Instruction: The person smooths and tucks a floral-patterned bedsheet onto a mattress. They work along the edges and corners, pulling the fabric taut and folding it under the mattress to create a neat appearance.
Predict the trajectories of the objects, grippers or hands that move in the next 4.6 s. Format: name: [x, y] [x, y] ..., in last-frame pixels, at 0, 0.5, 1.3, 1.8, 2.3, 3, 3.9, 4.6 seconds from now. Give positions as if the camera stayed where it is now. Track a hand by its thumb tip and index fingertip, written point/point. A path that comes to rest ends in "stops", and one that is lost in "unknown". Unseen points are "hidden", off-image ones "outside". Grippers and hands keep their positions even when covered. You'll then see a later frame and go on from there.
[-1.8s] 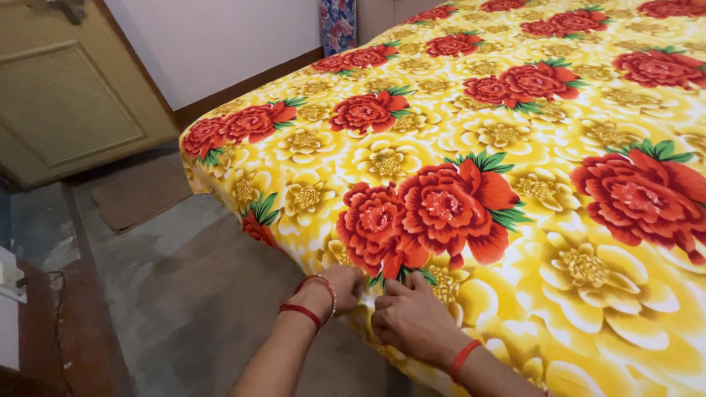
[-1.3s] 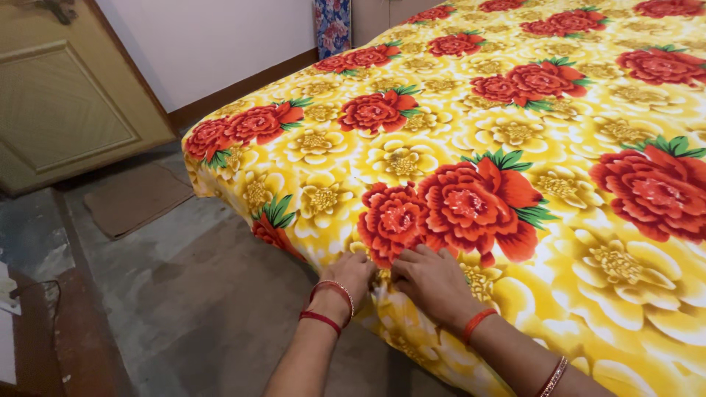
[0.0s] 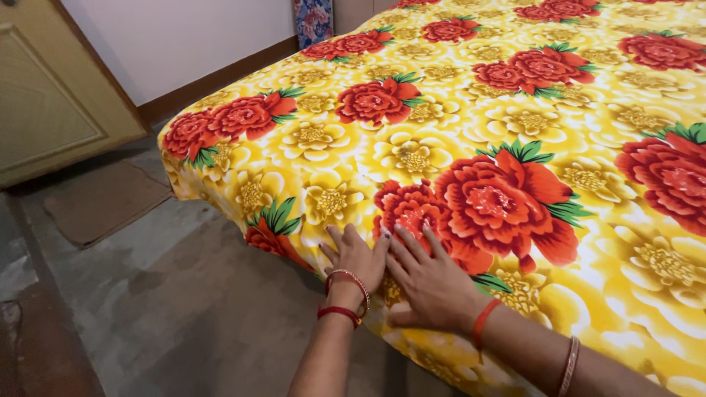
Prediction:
yellow bedsheet with red flowers: [494, 152] [498, 157] [482, 150] [469, 153] [454, 153] [451, 150] [448, 142] [418, 154]
left hand: [387, 240]/[348, 227] [402, 251]/[337, 240] [340, 251]/[349, 259] [318, 262]/[340, 261] [309, 272]/[335, 271] [309, 257]/[294, 291] [270, 238]/[266, 255] [264, 241]/[264, 249]
right hand: [389, 321]/[385, 246] [400, 306]/[397, 263] [426, 339]/[424, 335] [415, 348]/[425, 322] [408, 337]/[410, 313] [395, 284]/[399, 264] [352, 306]/[337, 288] [302, 225]/[303, 188]

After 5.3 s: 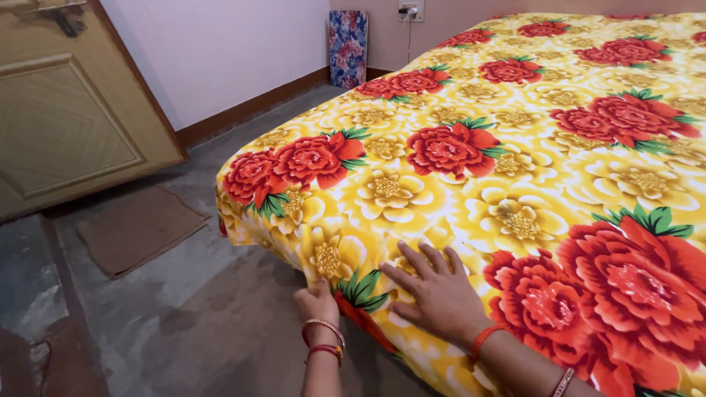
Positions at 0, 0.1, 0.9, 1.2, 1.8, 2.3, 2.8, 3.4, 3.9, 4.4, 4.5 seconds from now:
yellow bedsheet with red flowers: [510, 192] [507, 189] [491, 189] [490, 191] [495, 195] [494, 211] [521, 205] stops
left hand: [321, 278]/[315, 288] [321, 273]/[312, 280] [309, 303]/[309, 310] [294, 315]/[294, 325] [365, 299]/[370, 275] [378, 303]/[383, 288] [392, 283]/[376, 280] [375, 291]/[381, 293] [398, 277]/[409, 271] [391, 290]/[409, 273] [392, 293]/[409, 276]
right hand: [392, 309]/[381, 261] [391, 306]/[378, 260] [369, 297]/[373, 293] [356, 322]/[359, 313] [391, 303]/[396, 295] [409, 311]/[407, 302] [417, 312]/[416, 305] [417, 346]/[413, 340] [464, 353]/[454, 334] [465, 356]/[458, 327] [463, 355]/[456, 326]

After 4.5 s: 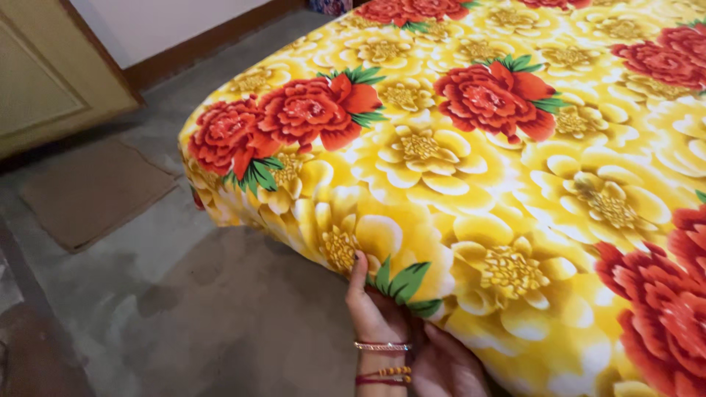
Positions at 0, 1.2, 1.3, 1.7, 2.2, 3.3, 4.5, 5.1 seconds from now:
yellow bedsheet with red flowers: [507, 152] [488, 137] [490, 135] [494, 135] [481, 138] [441, 144] [424, 140] [392, 133]
left hand: [357, 254]/[377, 233] [352, 228]/[364, 226] [355, 220]/[369, 214] [363, 232]/[379, 226] [306, 193]/[321, 188] [273, 223]/[283, 220] [246, 207]/[241, 190] [177, 257]/[180, 261]
right hand: [431, 313]/[426, 283] [420, 273]/[420, 257] [421, 273]/[405, 257] [413, 269]/[404, 252] [419, 282]/[409, 270] [293, 293]/[290, 285] [270, 211]/[269, 175] [263, 231]/[254, 194]

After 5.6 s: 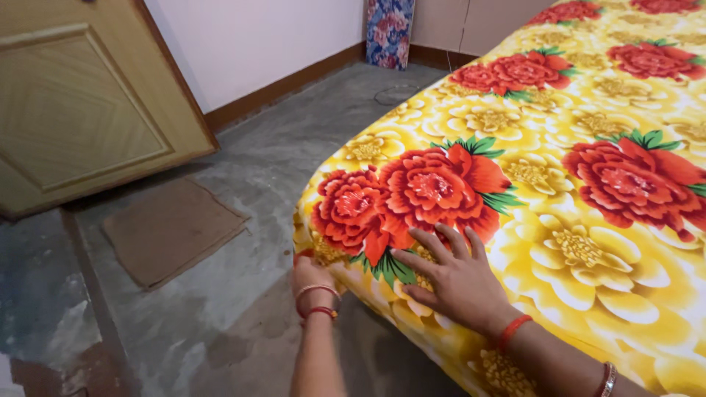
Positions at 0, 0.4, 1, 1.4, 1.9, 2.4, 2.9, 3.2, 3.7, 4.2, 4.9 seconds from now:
yellow bedsheet with red flowers: [574, 201] [568, 201] [555, 210] [554, 212] [563, 219] [591, 240] [584, 234] [568, 231] [555, 226] [539, 226] [570, 217]
left hand: [325, 262]/[322, 255] [309, 254]/[294, 251] [334, 220]/[301, 213] [326, 237]/[293, 225] [304, 239]/[290, 227] [352, 246]/[330, 227] [332, 252]/[347, 255] [325, 247]/[328, 265] [311, 245]/[295, 243] [283, 255]/[306, 255] [285, 258]/[342, 247]
right hand: [404, 293]/[394, 250] [399, 294]/[391, 253] [348, 264]/[346, 221] [352, 249]/[351, 211] [340, 300]/[334, 247] [365, 277]/[366, 230] [356, 291]/[347, 248] [343, 291]/[335, 248] [329, 261]/[339, 222] [289, 303]/[295, 240] [346, 260]/[345, 218]

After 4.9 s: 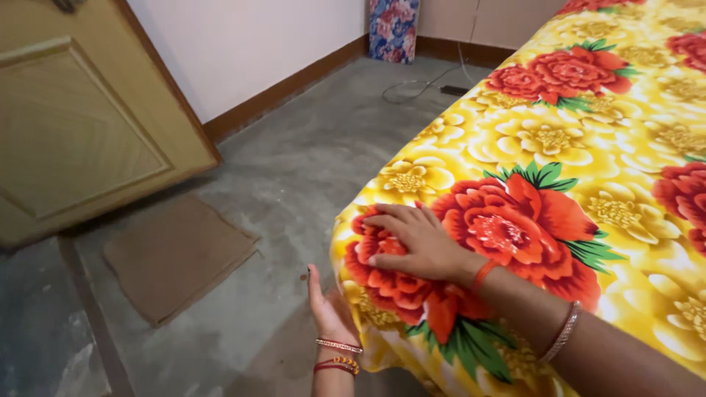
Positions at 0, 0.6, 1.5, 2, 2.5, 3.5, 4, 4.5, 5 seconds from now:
yellow bedsheet with red flowers: [601, 210] [611, 206] [593, 204] [591, 205] [609, 202] [613, 180] [649, 202] [665, 202] [682, 198]
left hand: [307, 267]/[363, 252] [339, 276]/[366, 271] [323, 249]/[377, 254] [325, 281]/[388, 271] [366, 233]/[380, 240] [377, 246]/[375, 256] [384, 228]/[403, 239] [436, 218]/[463, 231] [433, 210]/[465, 222]
right hand: [374, 265]/[367, 223] [373, 301]/[377, 276] [350, 336]/[350, 330] [353, 269]/[351, 247] [386, 260]/[376, 232] [389, 235]/[396, 235] [387, 220]/[396, 228] [426, 225]/[434, 226] [430, 205]/[440, 214]

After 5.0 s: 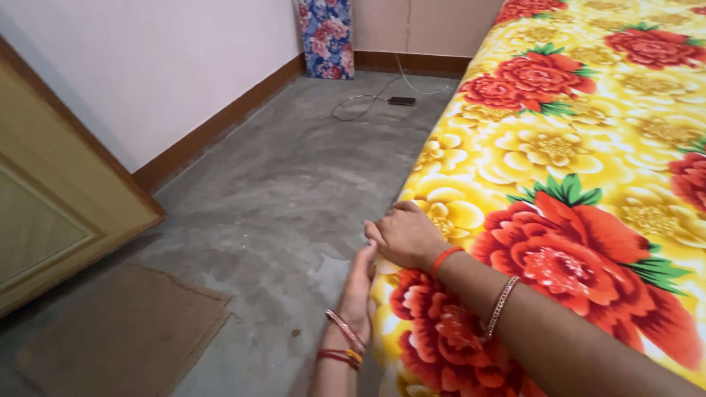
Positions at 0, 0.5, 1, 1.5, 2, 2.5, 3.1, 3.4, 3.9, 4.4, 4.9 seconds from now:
yellow bedsheet with red flowers: [601, 198] [643, 215] [684, 213] [697, 223] [678, 243] [691, 238] outside outside outside outside outside
left hand: [372, 244]/[408, 248] [381, 220]/[405, 256] [401, 204]/[431, 240] [406, 210]/[397, 244] [380, 229]/[400, 274] [411, 208]/[432, 228] [448, 209]/[494, 244] [481, 201]/[485, 252] [460, 186]/[484, 212] [466, 181]/[491, 195] [499, 169]/[492, 193]
right hand: [371, 232]/[384, 238] [384, 217]/[390, 231] [420, 199]/[421, 202] [429, 209]/[427, 208] [408, 232]/[410, 227] [423, 220]/[423, 218] [470, 223]/[488, 201] [500, 221]/[504, 211] [493, 231]/[500, 228] [486, 236]/[488, 242] [492, 229]/[497, 237]

